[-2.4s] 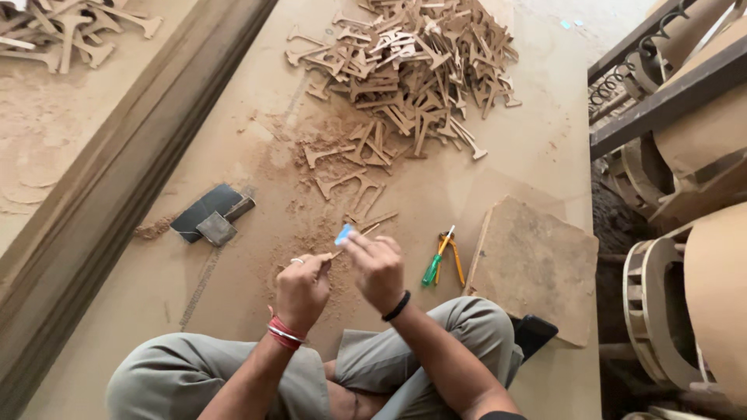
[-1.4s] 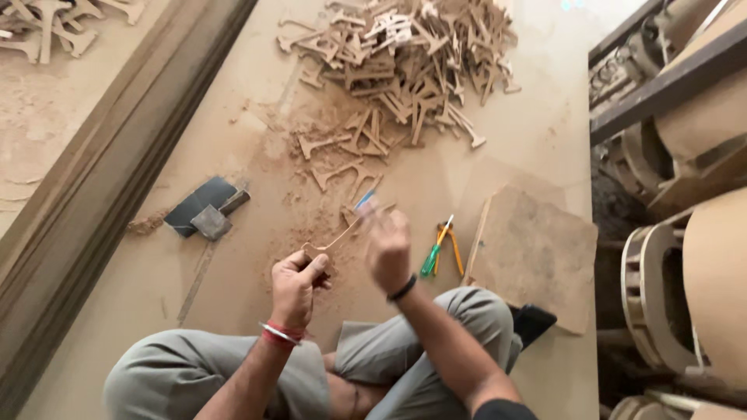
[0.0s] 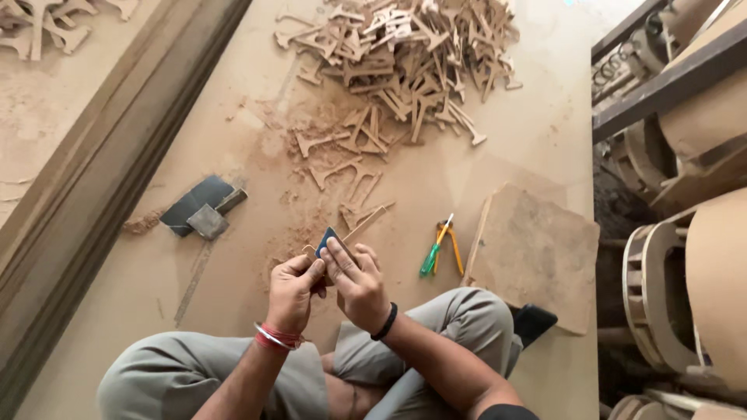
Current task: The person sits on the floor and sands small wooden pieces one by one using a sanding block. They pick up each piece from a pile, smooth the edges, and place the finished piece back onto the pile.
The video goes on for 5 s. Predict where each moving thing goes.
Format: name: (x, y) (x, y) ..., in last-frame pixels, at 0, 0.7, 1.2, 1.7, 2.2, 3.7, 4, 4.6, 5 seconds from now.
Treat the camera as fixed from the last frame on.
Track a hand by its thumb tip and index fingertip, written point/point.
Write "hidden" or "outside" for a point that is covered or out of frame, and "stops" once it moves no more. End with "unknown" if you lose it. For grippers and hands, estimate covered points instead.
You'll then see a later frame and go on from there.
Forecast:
small blue sanding block: (327, 243) (330, 241) (352, 203) (319, 233) (299, 273) (304, 253) (300, 259) stops
T-shaped wooden piece: (347, 237) (348, 235) (343, 258) (279, 245) (282, 242) (283, 238) (278, 236) (276, 241) (282, 240)
left hand: (321, 260)/(324, 272) (319, 258)/(322, 265) (335, 295)/(351, 263) (301, 237)/(318, 234) (299, 239)/(316, 238) (311, 231)/(313, 229) (304, 223)/(312, 221) (304, 236)/(313, 234) (302, 238)/(313, 240)
right hand: (350, 257)/(334, 234) (360, 245)/(341, 227) (369, 230)/(354, 212) (331, 262)/(316, 242) (319, 274)/(300, 265) (332, 265)/(311, 253) (320, 262)/(297, 249) (334, 266)/(316, 248) (336, 265)/(317, 251)

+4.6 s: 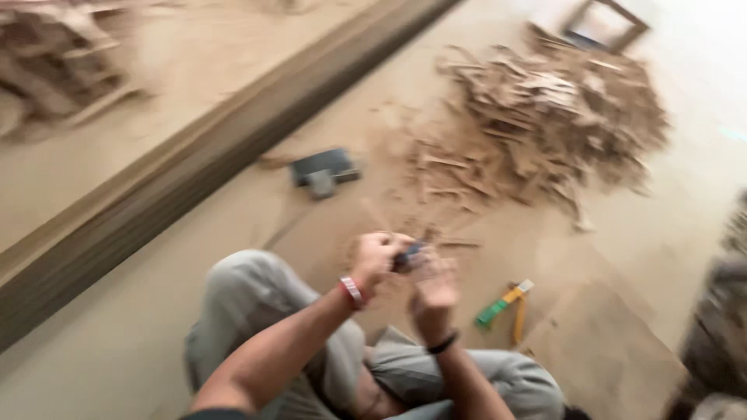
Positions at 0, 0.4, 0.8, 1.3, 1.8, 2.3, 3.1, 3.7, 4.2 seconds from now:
small blue sanding block: (407, 257) (405, 259) (447, 246) (434, 241) (405, 272) (441, 243) (480, 247) (435, 246) (395, 269)
T-shaped wooden piece: (383, 229) (390, 230) (399, 228) (392, 239) (404, 251) (394, 233) (399, 236) (414, 244) (388, 232)
left hand: (409, 236)/(416, 238) (408, 237)/(416, 243) (408, 239)/(416, 245) (408, 239)/(413, 241) (418, 251)/(426, 247) (410, 243)/(415, 245) (413, 243)/(418, 238) (425, 254)/(426, 246) (403, 238)/(406, 238)
right hand: (426, 275)/(419, 251) (429, 275)/(421, 255) (458, 278)/(450, 250) (431, 276)/(424, 257) (427, 283)/(416, 270) (436, 276)/(431, 256) (478, 274)/(476, 243) (451, 269)/(441, 241) (404, 294)/(393, 277)

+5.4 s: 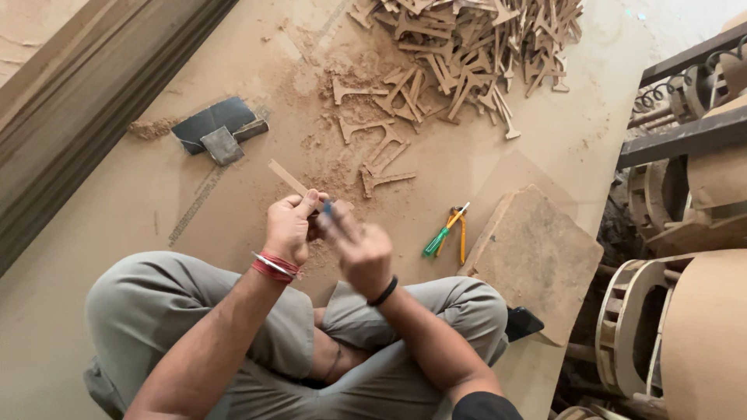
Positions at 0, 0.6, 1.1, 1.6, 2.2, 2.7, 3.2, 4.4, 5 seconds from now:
small blue sanding block: (327, 211) (317, 230) (365, 179) (335, 206) (353, 199) (368, 200) (354, 201) (320, 224) (360, 201)
T-shaped wooden piece: (301, 190) (315, 203) (312, 200) (302, 193) (323, 203) (334, 208) (307, 195) (301, 192) (328, 208)
left hand: (317, 185)/(327, 194) (321, 186)/(331, 194) (321, 183)/(331, 195) (316, 192)/(326, 193) (334, 209)/(339, 205) (340, 213)/(344, 207) (319, 195)/(327, 195) (313, 192)/(322, 192) (337, 214)/(341, 209)
right hand: (345, 233)/(324, 211) (338, 233)/(327, 222) (370, 215)/(360, 192) (351, 230)/(333, 211) (375, 220)/(360, 195) (375, 226)/(361, 203) (366, 228)/(349, 203) (337, 242)/(317, 226) (367, 223)/(359, 203)

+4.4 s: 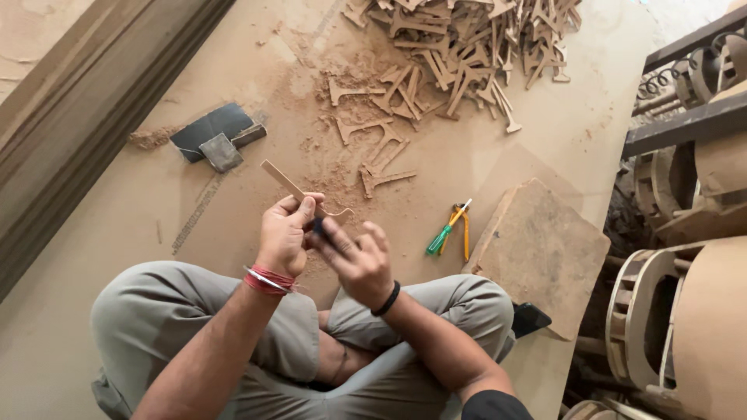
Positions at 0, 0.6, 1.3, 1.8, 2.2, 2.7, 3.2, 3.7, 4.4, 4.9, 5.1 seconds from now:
small blue sanding block: (320, 228) (359, 202) (340, 220) (351, 209) (411, 171) (400, 179) (427, 167) (428, 176) (443, 173) stops
T-shaped wooden piece: (300, 196) (328, 210) (321, 202) (366, 216) (366, 222) (362, 224) (362, 223) hidden hidden hidden hidden
T-shaped wooden piece: (388, 178) (388, 178) (388, 178) (388, 178) (388, 178) (388, 178) (388, 178) (388, 178) (405, 174) (398, 198) (393, 210)
left hand: (312, 195)/(321, 195) (337, 216)/(341, 212) (344, 218)/(342, 200) (349, 244)/(361, 234) (348, 249)/(362, 225) (346, 248)/(358, 226) (347, 246)/(355, 227) (304, 194)/(312, 178) (397, 185)/(378, 153) (371, 189)/(375, 177) (368, 207)/(370, 192)
right hand: (338, 245)/(316, 230) (368, 224)/(358, 204) (360, 235)/(345, 208) (369, 223)/(351, 209) (422, 201)/(413, 171) (398, 207)/(387, 182) (433, 190)/(422, 160) (432, 191)/(428, 157) (445, 184)/(445, 158) stops

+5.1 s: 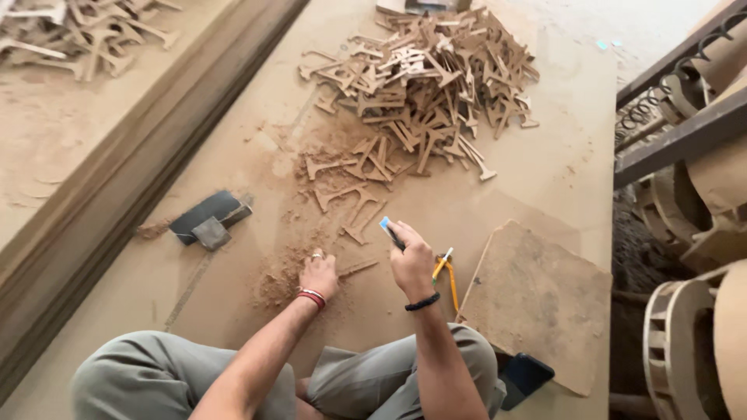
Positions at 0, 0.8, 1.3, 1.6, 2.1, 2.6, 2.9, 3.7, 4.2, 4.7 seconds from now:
small blue sanding block: (391, 232) (317, 262) (308, 249) (305, 257) (341, 230) (305, 257) (325, 241) (294, 263) (349, 216) (305, 252)
T-shaped wooden piece: (350, 271) (307, 298) (297, 269) (289, 274) (301, 266) (307, 259) (303, 264) (304, 256) (305, 258) (299, 252)
left hand: (337, 270)/(338, 256) (311, 263)/(317, 262) (289, 256)/(300, 254) (281, 253)/(293, 251) (290, 256)/(299, 247) (291, 258)/(300, 250) (289, 259)/(297, 251) (287, 263)/(297, 255) (289, 265)/(303, 261) (282, 266)/(294, 261)
right hand: (394, 237)/(389, 214) (322, 278)/(313, 250) (317, 276)/(301, 239) (309, 268)/(295, 244) (335, 269)/(323, 236) (320, 275)/(307, 245) (323, 268)/(313, 241) (314, 269)/(304, 253) (342, 253)/(332, 228) (321, 271)/(302, 259)

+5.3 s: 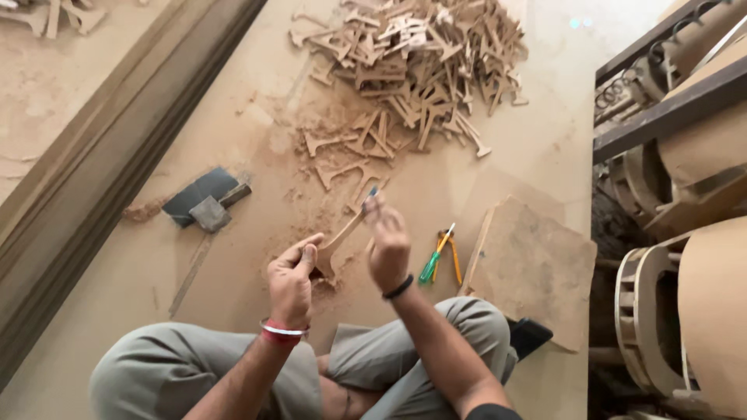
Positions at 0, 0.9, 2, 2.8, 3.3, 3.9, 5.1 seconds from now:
small blue sanding block: (372, 197) (356, 218) (340, 233) (364, 212) (384, 198) (372, 203) (349, 223)
T-shaped wooden piece: (344, 232) (341, 244) (349, 236) (348, 243) (352, 241) (345, 243) (357, 271)
left hand: (311, 245)/(319, 236) (319, 249)/(317, 226) (332, 253)/(332, 252) (328, 254)/(336, 257) (327, 251)/(335, 254) (321, 251)/(324, 261) (354, 296)/(359, 262)
right hand: (372, 242)/(364, 214) (365, 229)/(358, 214) (359, 248)/(347, 225) (371, 247)/(358, 219) (375, 238)/(364, 211) (375, 234)/(363, 213) (366, 246)/(353, 227)

